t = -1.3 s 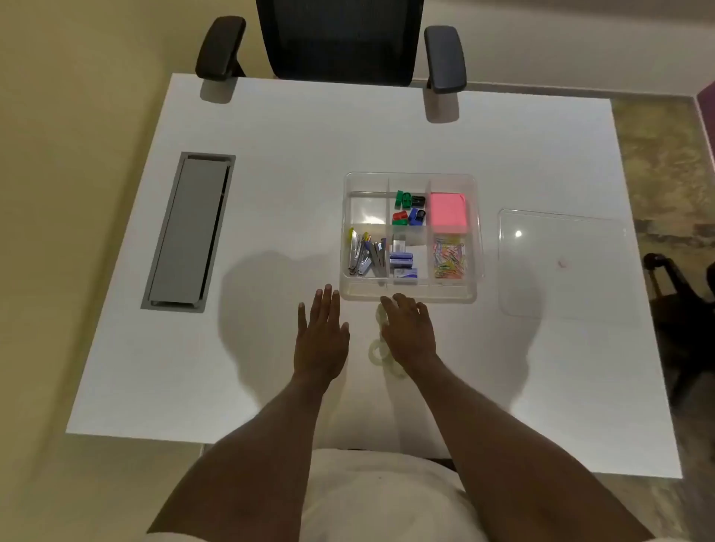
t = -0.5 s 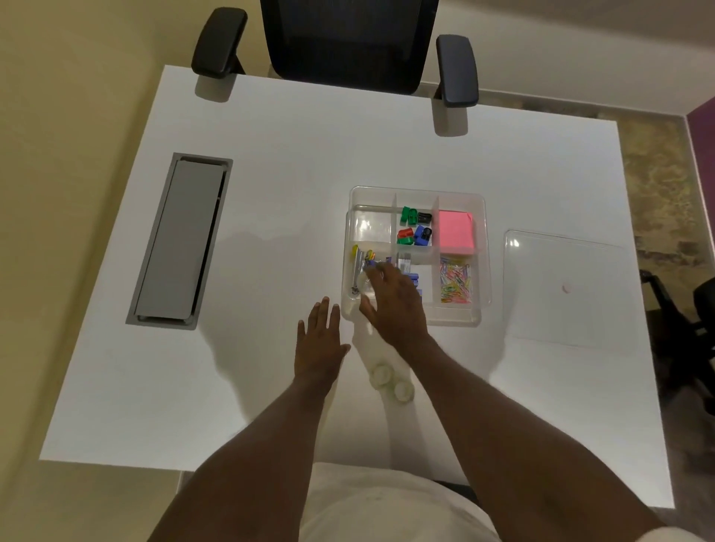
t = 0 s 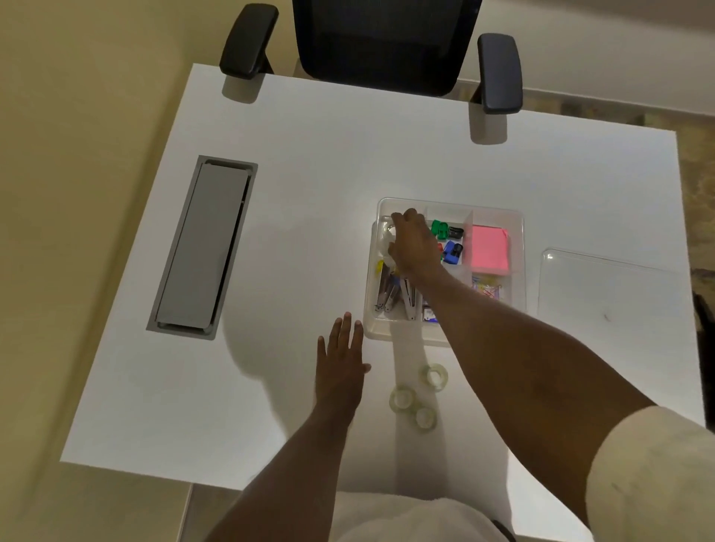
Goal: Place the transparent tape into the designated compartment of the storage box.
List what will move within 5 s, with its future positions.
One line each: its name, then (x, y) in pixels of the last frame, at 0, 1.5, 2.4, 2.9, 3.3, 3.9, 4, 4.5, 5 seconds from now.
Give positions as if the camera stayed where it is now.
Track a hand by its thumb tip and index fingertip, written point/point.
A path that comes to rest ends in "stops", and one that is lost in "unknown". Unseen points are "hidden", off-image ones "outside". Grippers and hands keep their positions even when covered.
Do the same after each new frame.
transparent tape roll: (433, 377) (435, 379) (420, 342) (414, 242) (405, 235) stops
left hand: (368, 363)/(355, 319) (367, 365)/(356, 322) (369, 366)/(358, 322) (367, 364)/(357, 321) (367, 365)/(356, 321) (367, 364)/(356, 320) (367, 365)/(356, 321) (371, 374)/(355, 324) (371, 379)/(355, 329)
right hand: (402, 243)/(398, 223) (437, 391)/(440, 363) (412, 358)/(424, 329) (419, 263)/(423, 239) (423, 233)/(417, 224) (423, 263)/(420, 254) (422, 280)/(422, 271) (419, 385)/(427, 368) (417, 434)/(428, 402)

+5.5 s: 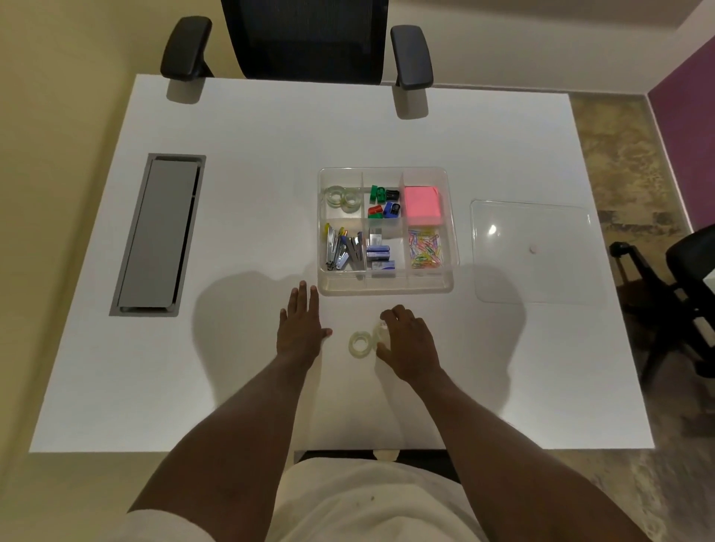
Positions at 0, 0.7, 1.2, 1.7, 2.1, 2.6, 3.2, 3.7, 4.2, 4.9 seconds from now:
transparent tape roll: (382, 333) (351, 210) (334, 210) stops
transparent tape roll: (360, 344) (360, 344) (360, 344) (360, 344) (360, 344) (360, 344) (361, 334) (360, 248) (346, 205) (357, 209)
right hand: (377, 346)/(383, 320) (349, 221)/(355, 196) (337, 208)/(344, 190) (346, 214)/(349, 199) (348, 252)/(351, 238) (351, 332)/(357, 313) (357, 345)/(364, 317) (355, 260)/(363, 232) (340, 205)/(357, 190) (357, 212)/(367, 201)

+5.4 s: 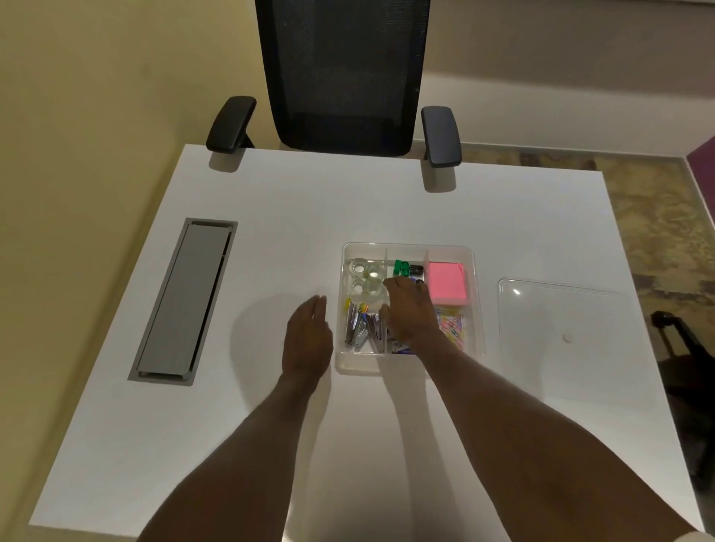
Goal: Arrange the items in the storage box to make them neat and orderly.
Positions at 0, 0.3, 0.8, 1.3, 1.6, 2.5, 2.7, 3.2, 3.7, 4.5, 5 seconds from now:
left hand: (319, 325)/(317, 299) (349, 288)/(348, 265) (358, 278)/(354, 266) (362, 274)/(358, 269) (364, 273)/(359, 269) (363, 276)/(360, 264) (351, 287)/(350, 280) (359, 282)/(353, 283) (365, 286)/(358, 292) (369, 274)/(365, 268) (372, 307)/(367, 291)
right hand: (385, 306)/(386, 286) (379, 296)/(379, 274) (371, 280)/(374, 269) (375, 285)/(378, 272) (372, 281)/(376, 269) (374, 282)/(376, 268) (379, 291)/(383, 289) (372, 296)/(377, 295) (368, 305)/(376, 293) (377, 312)/(379, 289) (399, 325)/(400, 307)

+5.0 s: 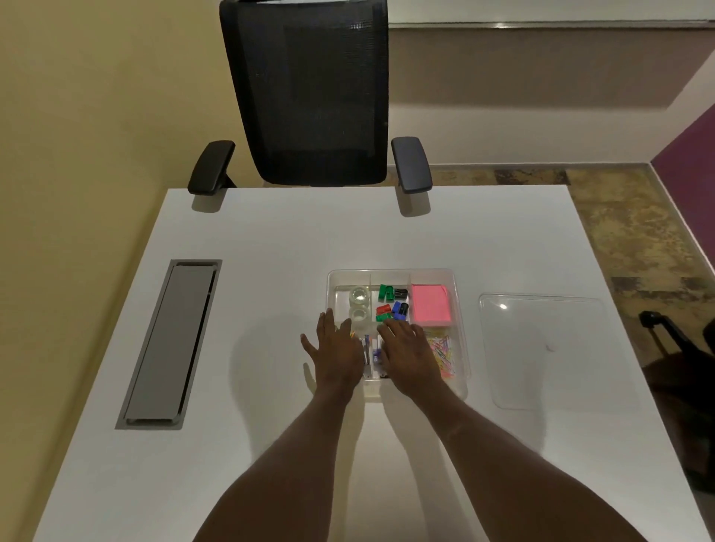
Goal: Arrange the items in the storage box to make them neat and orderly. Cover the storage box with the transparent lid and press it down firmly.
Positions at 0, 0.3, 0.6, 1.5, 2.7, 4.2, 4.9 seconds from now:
transparent plastic lid: (550, 348) (550, 348) (550, 348) (550, 348) (553, 319) (391, 301) (398, 327)
left hand: (356, 334)/(350, 319) (370, 365)/(363, 343) (406, 386)/(400, 362) (523, 360)/(511, 341) (490, 314)/(480, 295) (308, 308)/(298, 302) (332, 323)/(326, 319)
right hand: (384, 350)/(383, 331) (414, 376)/(415, 356) (460, 400)/(462, 383) (599, 365)/(601, 344) (642, 323)/(630, 315) (476, 286)/(493, 272) (470, 319)/(474, 319)

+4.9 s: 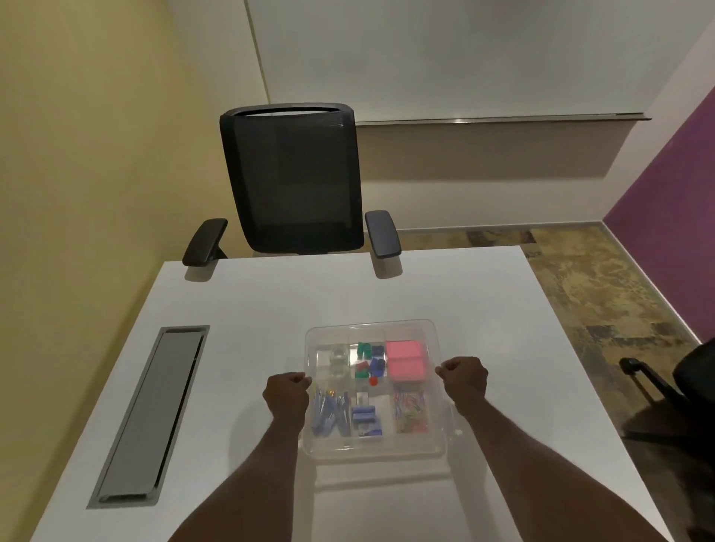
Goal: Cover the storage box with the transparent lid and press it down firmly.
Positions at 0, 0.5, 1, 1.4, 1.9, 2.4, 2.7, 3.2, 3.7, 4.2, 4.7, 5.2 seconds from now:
left hand: (311, 381)/(305, 377) (310, 377)/(310, 376) (307, 379)/(307, 377) (319, 352)/(303, 338) (339, 343)/(313, 326) (341, 349)/(314, 326) (341, 350)/(313, 327) (339, 359)/(315, 337) (339, 387)/(318, 365) (340, 391)/(320, 366) (383, 445)/(363, 403) (375, 432)/(365, 393)
right hand: (438, 371)/(442, 371) (433, 370)/(435, 373) (430, 369)/(432, 371) (413, 351)/(427, 335) (400, 343)/(409, 318) (404, 344)/(411, 320) (410, 362)/(417, 343) (409, 386)/(417, 369) (406, 388)/(415, 370) (403, 396)/(411, 372) (380, 452)/(386, 416) (385, 472)/(388, 427)

